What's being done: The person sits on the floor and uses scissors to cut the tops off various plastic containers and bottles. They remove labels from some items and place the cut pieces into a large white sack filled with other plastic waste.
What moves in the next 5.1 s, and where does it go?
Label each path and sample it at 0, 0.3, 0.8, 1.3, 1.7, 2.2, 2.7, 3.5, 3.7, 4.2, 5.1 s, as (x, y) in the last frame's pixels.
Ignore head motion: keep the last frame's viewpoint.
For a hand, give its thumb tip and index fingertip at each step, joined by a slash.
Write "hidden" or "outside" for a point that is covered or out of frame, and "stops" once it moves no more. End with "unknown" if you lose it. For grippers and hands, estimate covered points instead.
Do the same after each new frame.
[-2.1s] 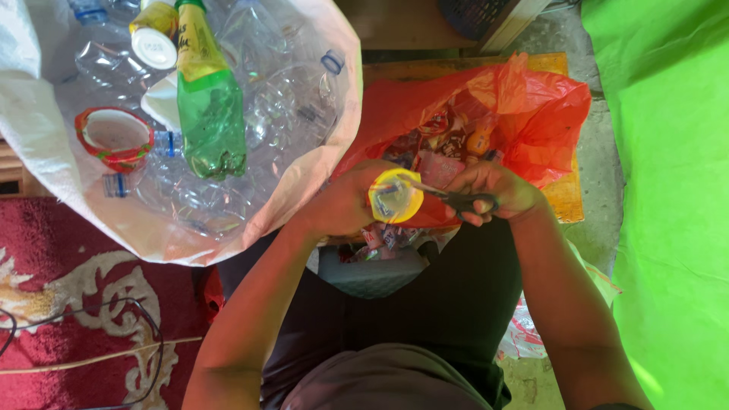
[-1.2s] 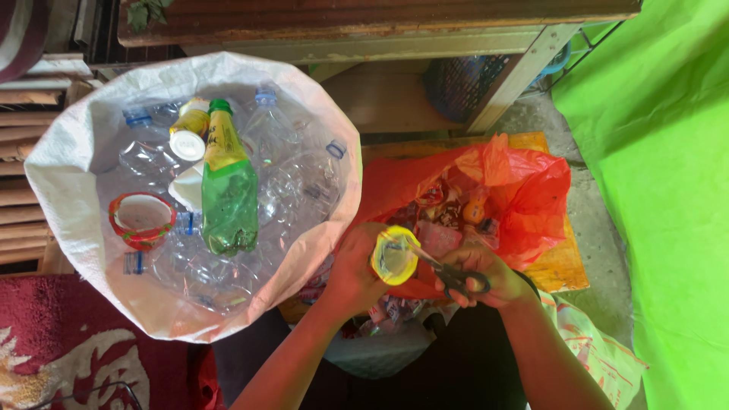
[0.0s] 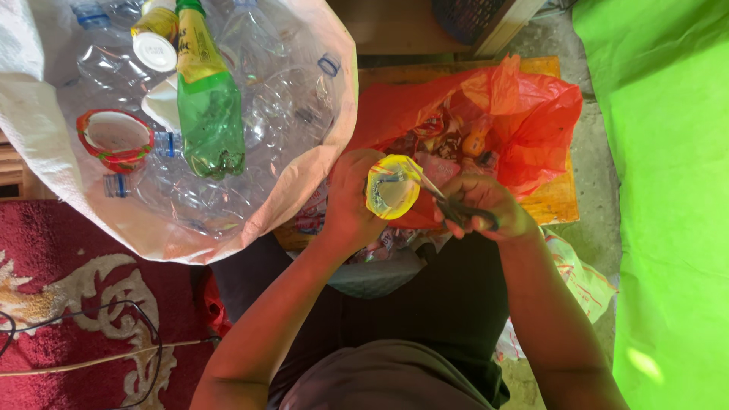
yellow-rimmed plastic cup: (393, 187) (394, 190) (400, 203) (393, 195) (400, 212) (396, 219) (395, 222) (382, 220) (381, 221) (380, 227) (379, 236)
black-handled scissors: (447, 203) (447, 204) (450, 213) (457, 205) (470, 219) (456, 220) (446, 228) (437, 238) (436, 239) (438, 245) (435, 253)
left hand: (401, 193)/(382, 159) (402, 197)/(385, 163) (408, 213)/(398, 176) (388, 206)/(395, 173) (401, 231)/(419, 199) (382, 245)/(419, 201) (402, 264)/(395, 192) (393, 234)/(373, 195) (391, 238)/(376, 200) (391, 255)/(378, 206) (386, 259)/(389, 213)
right hand: (484, 225)/(445, 210) (479, 226)/(443, 208) (488, 235)/(445, 217) (490, 224)/(456, 211) (514, 236)/(471, 221) (499, 232)/(457, 221) (487, 242)/(442, 232) (471, 259)/(433, 239) (470, 262)/(433, 243) (470, 267)/(433, 242) (469, 270)/(429, 253)

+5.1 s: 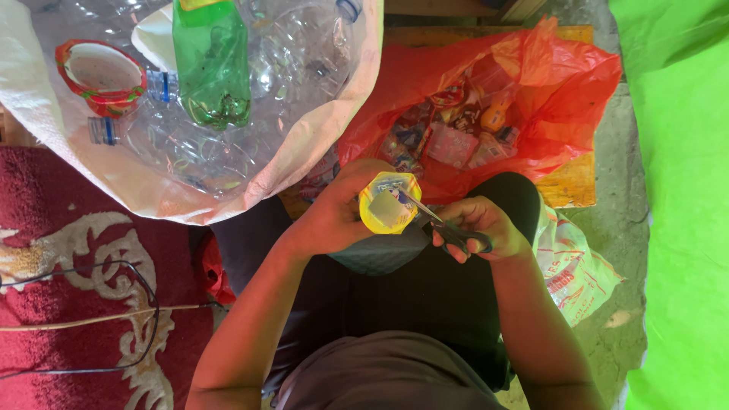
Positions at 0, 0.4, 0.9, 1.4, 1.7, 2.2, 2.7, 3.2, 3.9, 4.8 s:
yellow-rimmed plastic cup: (390, 203) (387, 201) (386, 200) (386, 199) (385, 197) (386, 195) (385, 195) (385, 200) (386, 174) (379, 167)
black-handled scissors: (444, 225) (440, 225) (439, 223) (438, 222) (439, 221) (439, 220) (439, 221) (446, 223) (434, 191) (423, 187)
left hand: (395, 227)/(401, 179) (392, 225)/(395, 176) (390, 223)/(393, 174) (391, 222)/(395, 175) (392, 222)/(396, 173) (394, 225)/(395, 172) (394, 227)/(396, 174) (390, 228)/(401, 176) (388, 198)/(382, 144) (378, 197)/(364, 138)
right hand: (479, 244)/(438, 226) (475, 243)/(438, 234) (475, 244)/(436, 230) (471, 243)/(435, 233) (471, 241)/(435, 227) (471, 240)/(433, 221) (470, 242)/(434, 224) (489, 240)/(443, 225) (438, 227)/(451, 180) (430, 215)/(435, 171)

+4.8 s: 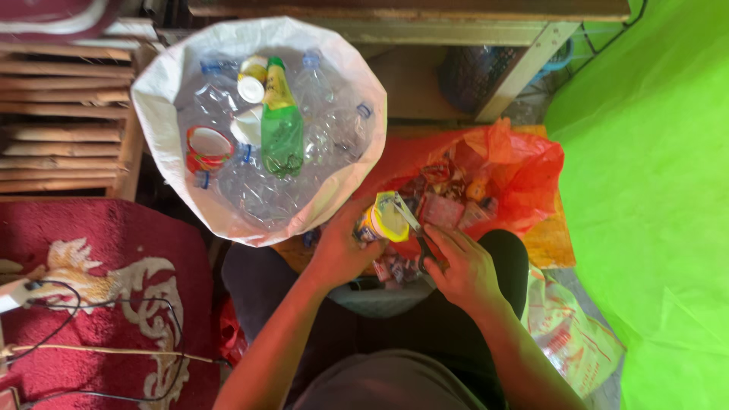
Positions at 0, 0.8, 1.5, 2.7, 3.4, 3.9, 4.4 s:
yellow-rimmed plastic cup: (385, 218) (375, 215) (373, 202) (371, 219) (375, 215) stops
black-handled scissors: (419, 233) (423, 238) (411, 222) (429, 254) (428, 230) (428, 228) (426, 222)
left hand: (384, 241)/(374, 196) (375, 236)/(374, 193) (379, 222)/(361, 177) (367, 254)/(394, 214) (380, 245)/(380, 188) (378, 253)/(390, 206) (385, 249)/(391, 205)
right hand: (426, 257)/(428, 221) (456, 260)/(422, 244) (416, 255)/(420, 210) (465, 282)/(425, 257) (431, 267)/(434, 219) (438, 257)/(435, 215) (436, 239)/(428, 202)

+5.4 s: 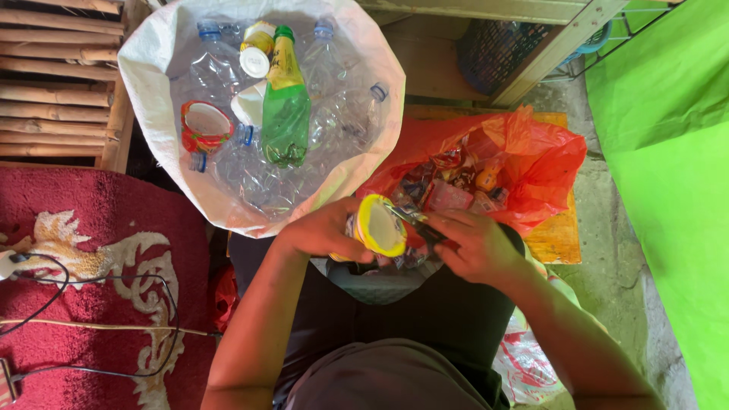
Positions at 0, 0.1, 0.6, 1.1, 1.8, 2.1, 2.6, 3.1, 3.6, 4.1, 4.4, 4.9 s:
yellow-rimmed plastic cup: (378, 227) (373, 227) (389, 232) (340, 184) (371, 218) (363, 203) (261, 139) (240, 86) (217, 114) stops
black-handled scissors: (419, 227) (416, 231) (426, 215) (407, 232) (410, 249) (403, 239) (397, 237) (391, 196) (293, 112) (319, 89) (289, 96) (306, 66)
left hand: (370, 264)/(389, 241) (361, 262)/(387, 241) (383, 266)/(406, 224) (361, 200)/(342, 159) (383, 224)/(352, 186) (381, 217)/(352, 181) (281, 164)/(232, 124) (264, 133)/(211, 79) (252, 117)/(225, 70) (276, 104)/(240, 61) (279, 121)/(249, 80) (262, 83)/(211, 54)
right hand: (437, 251)/(428, 218) (430, 257)/(422, 224) (431, 244)/(422, 203) (422, 264)/(410, 218) (418, 281)/(398, 241) (405, 270)/(392, 234) (396, 258)/(397, 241) (386, 219)/(395, 182) (282, 132)/(288, 88) (297, 112)/(311, 75) (292, 116)/(292, 71) (301, 95)/(316, 45)

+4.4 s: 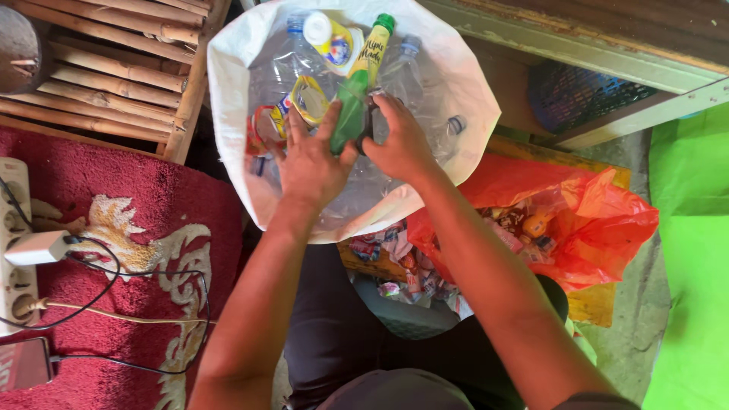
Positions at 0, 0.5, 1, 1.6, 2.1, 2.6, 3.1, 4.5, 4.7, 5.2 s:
black-handled scissors: (368, 117) (398, 95) (411, 132) (419, 154) (454, 255) (467, 255) (499, 254) (535, 265) (536, 275) (502, 323)
clear Aqua bottle with blue cap: hidden hidden hidden hidden hidden hidden hidden (504, 247) (490, 247) (452, 234)
left hand: (357, 144)/(336, 98) (355, 107)/(309, 69) (366, 122)/(305, 78) (366, 126)/(378, 98) (444, 309)/(443, 292) (447, 274)/(444, 260) (463, 249)/(473, 239) (518, 245)/(511, 227) (503, 242)/(494, 225) (450, 229)/(445, 200)
right hand: (366, 138)/(376, 94) (386, 123)/(412, 76) (405, 150)/(408, 101) (430, 185)/(428, 127) (445, 274)/(452, 252) (460, 273)/(476, 248) (488, 265)/(503, 249) (524, 267)/(541, 254) (522, 284)/(536, 263) (522, 368)/(493, 315)

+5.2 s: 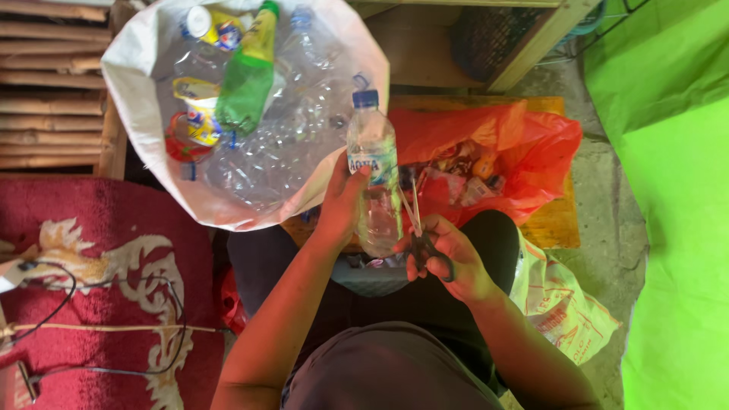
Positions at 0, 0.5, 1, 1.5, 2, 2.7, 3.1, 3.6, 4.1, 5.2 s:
black-handled scissors: (419, 236) (394, 234) (399, 230) (391, 227) (389, 223) (394, 222) (393, 220) (397, 211) (397, 210) (432, 163)
clear Aqua bottle with blue cap: (374, 174) (353, 165) (353, 164) (358, 162) (358, 162) (364, 165) (363, 164) (369, 163) (367, 168) (377, 172)
left hand: (366, 168)/(363, 146) (347, 163)/(342, 139) (349, 165)/(342, 139) (350, 161)/(351, 141) (352, 158)/(352, 141) (361, 163)/(353, 143) (365, 164)/(355, 143) (372, 168)/(362, 145) (369, 169)/(359, 146) (386, 185)/(358, 149)
right hand: (437, 266)/(416, 233) (401, 266)/(389, 229) (424, 254)/(396, 227) (402, 254)/(385, 218) (400, 248)/(384, 216) (409, 246)/(387, 214) (407, 247)/(388, 214) (412, 236)/(392, 204) (409, 233)/(392, 202) (396, 180)/(421, 160)

